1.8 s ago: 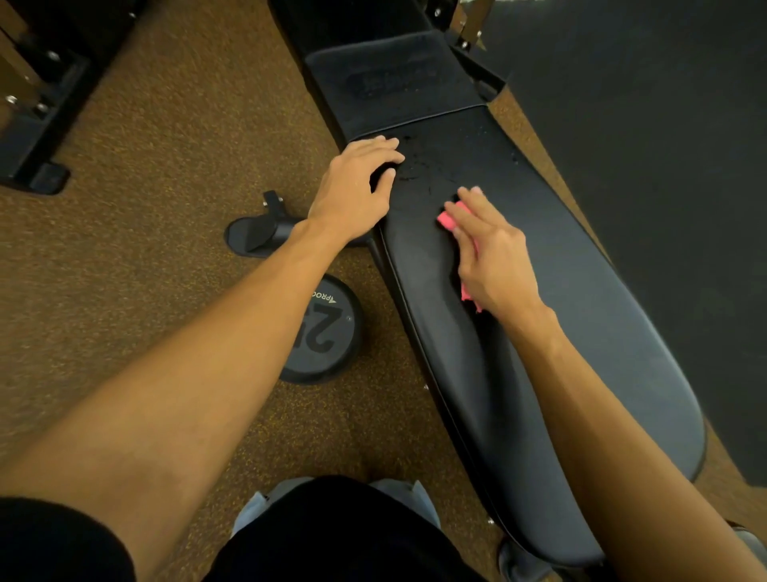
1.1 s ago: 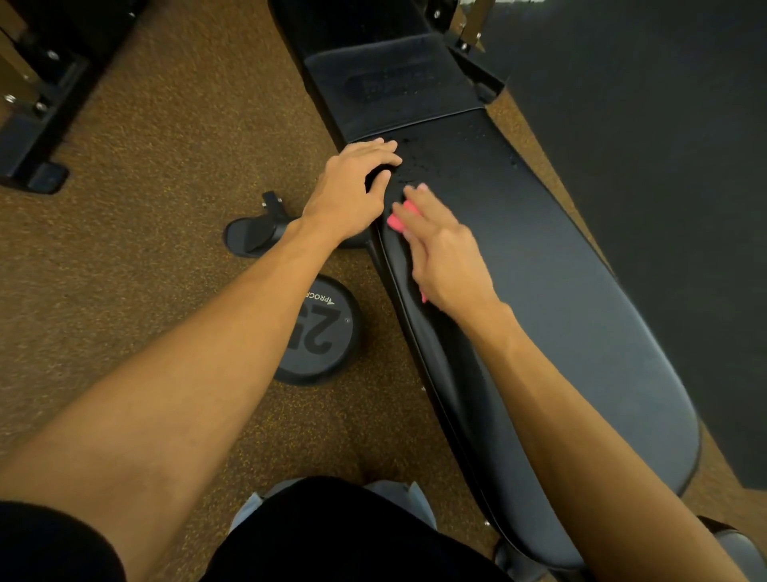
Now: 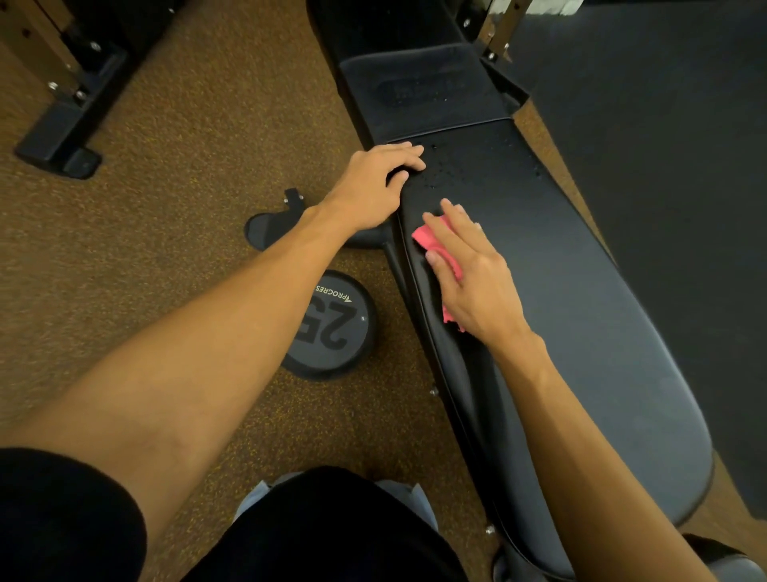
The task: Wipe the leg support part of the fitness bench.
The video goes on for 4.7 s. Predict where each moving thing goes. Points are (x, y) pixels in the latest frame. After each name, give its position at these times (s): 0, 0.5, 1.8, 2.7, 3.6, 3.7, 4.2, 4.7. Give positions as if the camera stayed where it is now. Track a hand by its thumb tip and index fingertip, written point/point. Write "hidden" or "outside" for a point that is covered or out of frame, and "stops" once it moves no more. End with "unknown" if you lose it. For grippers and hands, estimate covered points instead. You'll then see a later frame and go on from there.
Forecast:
pink cleaning cloth: (445, 263) (439, 253) (412, 167) (444, 169) (476, 183) (461, 162) (467, 146) (490, 174)
left hand: (399, 177)/(421, 166) (423, 218)/(430, 209) (412, 171)/(420, 143) (443, 169)/(453, 146) (477, 184)/(487, 168) (458, 158)/(469, 139) (471, 143)/(482, 121) (489, 173)/(502, 153)
right hand: (432, 247)/(431, 211) (449, 258)/(453, 239) (516, 217)/(509, 206) (517, 217)/(509, 205) (525, 218)/(512, 210) (526, 218)/(512, 211) (525, 220)/(512, 211) (535, 223)/(535, 211)

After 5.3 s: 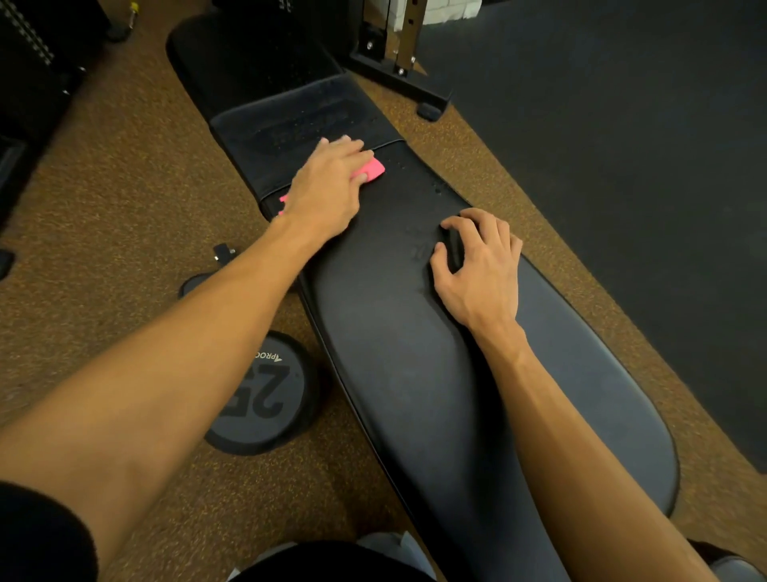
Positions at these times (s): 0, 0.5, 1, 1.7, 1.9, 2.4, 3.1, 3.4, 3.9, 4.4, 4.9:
pink cleaning cloth: (361, 174) (404, 210) (406, 204) (420, 193) (403, 166) (445, 197) (414, 169) (392, 210) (300, 202) (306, 193) (324, 210)
left hand: (357, 172)/(364, 147) (403, 213)/(414, 188) (406, 207)/(417, 182) (418, 196)/(433, 171) (401, 167)/(411, 142) (440, 200)/(458, 183) (406, 167)/(420, 146) (381, 209)/(399, 189) (298, 201)/(304, 175) (303, 186)/(311, 166) (325, 213)/(340, 189)

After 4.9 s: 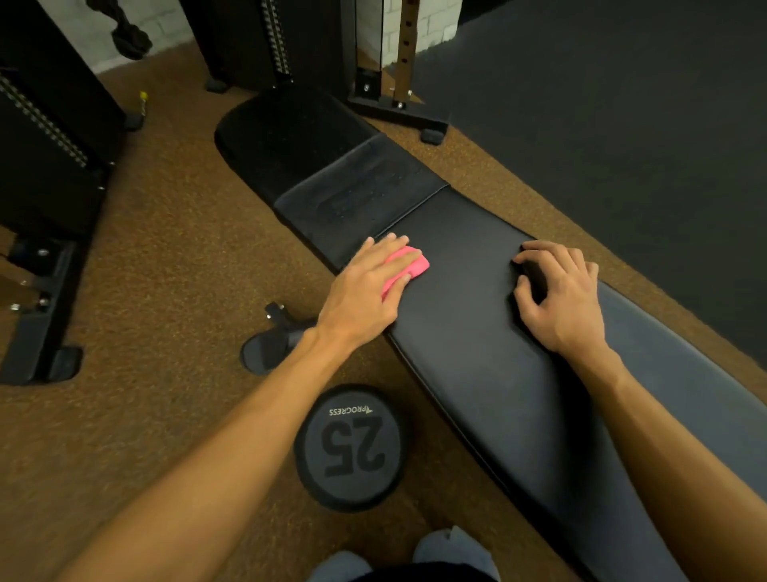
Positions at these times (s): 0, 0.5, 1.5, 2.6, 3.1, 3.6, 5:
pink cleaning cloth: (401, 269) (395, 265) (307, 235) (312, 226) (337, 227) (334, 213) (339, 207)
left hand: (403, 271)/(412, 247) (389, 274)/(400, 249) (299, 229)/(281, 212) (308, 229)/(298, 201) (331, 238)/(341, 211) (328, 220)/(336, 196) (330, 215)/(336, 188)
right hand: (523, 281)/(519, 266) (524, 282)/(518, 266) (521, 280)/(516, 265) (523, 281)/(517, 266) (523, 280)/(518, 265) (522, 282)/(519, 266) (500, 269)/(504, 247)

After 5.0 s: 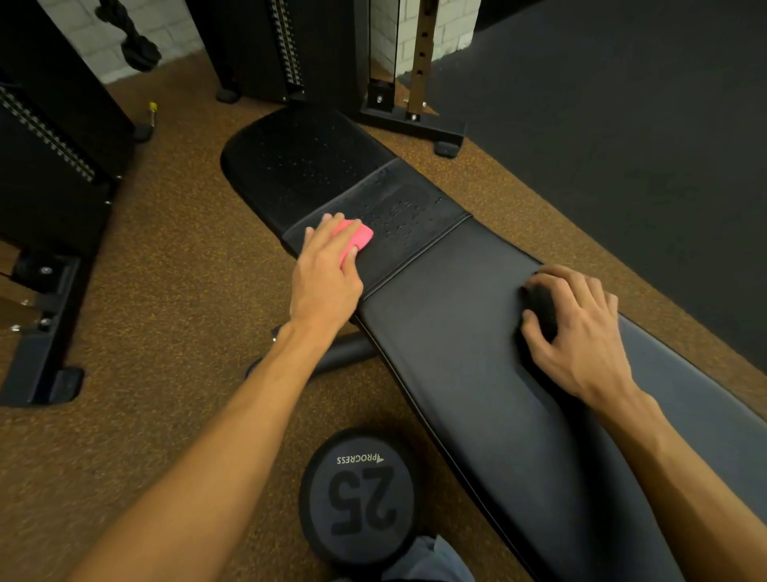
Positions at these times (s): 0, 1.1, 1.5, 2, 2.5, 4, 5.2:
pink cleaning cloth: (351, 241) (328, 224) (355, 230) (350, 220) (360, 220) (456, 203) (354, 196)
left hand: (342, 250)/(349, 220) (321, 232)/(326, 202) (345, 235)/(356, 205) (341, 227)/(348, 195) (353, 227)/(362, 197) (448, 206)/(464, 190) (349, 201)/(356, 174)
right hand: (529, 315)/(533, 289) (473, 264)/(481, 245) stops

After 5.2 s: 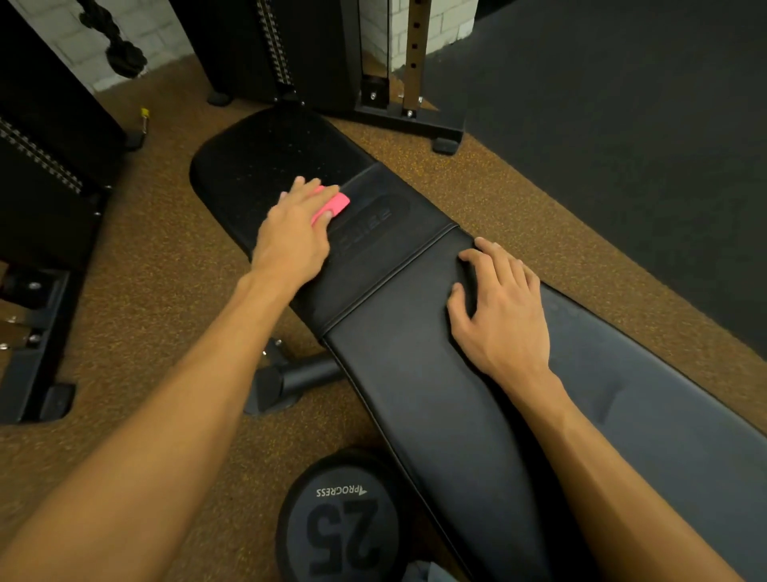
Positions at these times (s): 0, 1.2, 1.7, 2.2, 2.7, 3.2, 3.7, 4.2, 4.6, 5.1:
pink cleaning cloth: (328, 208) (363, 187) (297, 224) (297, 192) (302, 191) (307, 189) (330, 178) (337, 169) (353, 160) (335, 168)
left hand: (322, 213)/(330, 183) (354, 194)/(372, 165) (286, 232)/(301, 199) (289, 193)/(308, 165) (295, 192)/(316, 164) (299, 199)/(307, 175) (321, 184)/(332, 161) (323, 171)/(344, 158) (344, 168)/(364, 149) (323, 178)/(341, 151)
right hand: (460, 284)/(466, 259) (457, 279)/(464, 248) (434, 268)/(449, 238) (355, 223)/(381, 194) stops

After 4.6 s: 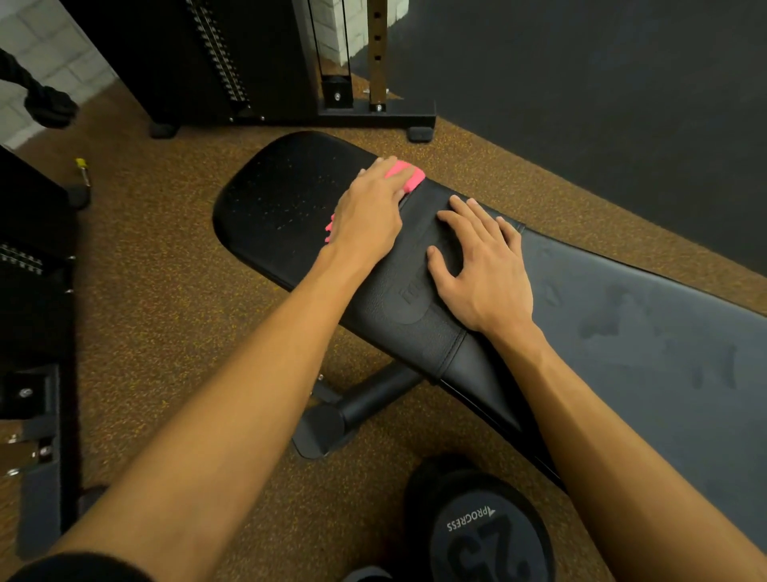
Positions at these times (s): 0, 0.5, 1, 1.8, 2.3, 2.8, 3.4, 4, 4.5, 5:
pink cleaning cloth: (399, 181) (382, 193) (358, 187) (369, 195) (296, 169) (291, 148) (337, 151) (297, 180) (256, 171) (253, 163)
left hand: (394, 192)/(406, 166) (373, 207)/(384, 174) (348, 200)/(358, 169) (357, 209)/(369, 178) (289, 179)/(290, 152) (279, 155)/(279, 130) (331, 160)/(345, 136) (285, 190)/(291, 163) (244, 177)/(248, 151) (244, 166)/(253, 141)
right hand: (433, 244)/(446, 210) (433, 245)/(445, 210) (433, 245)/(445, 210) (432, 244)/(444, 209) (379, 217)/(394, 179) stops

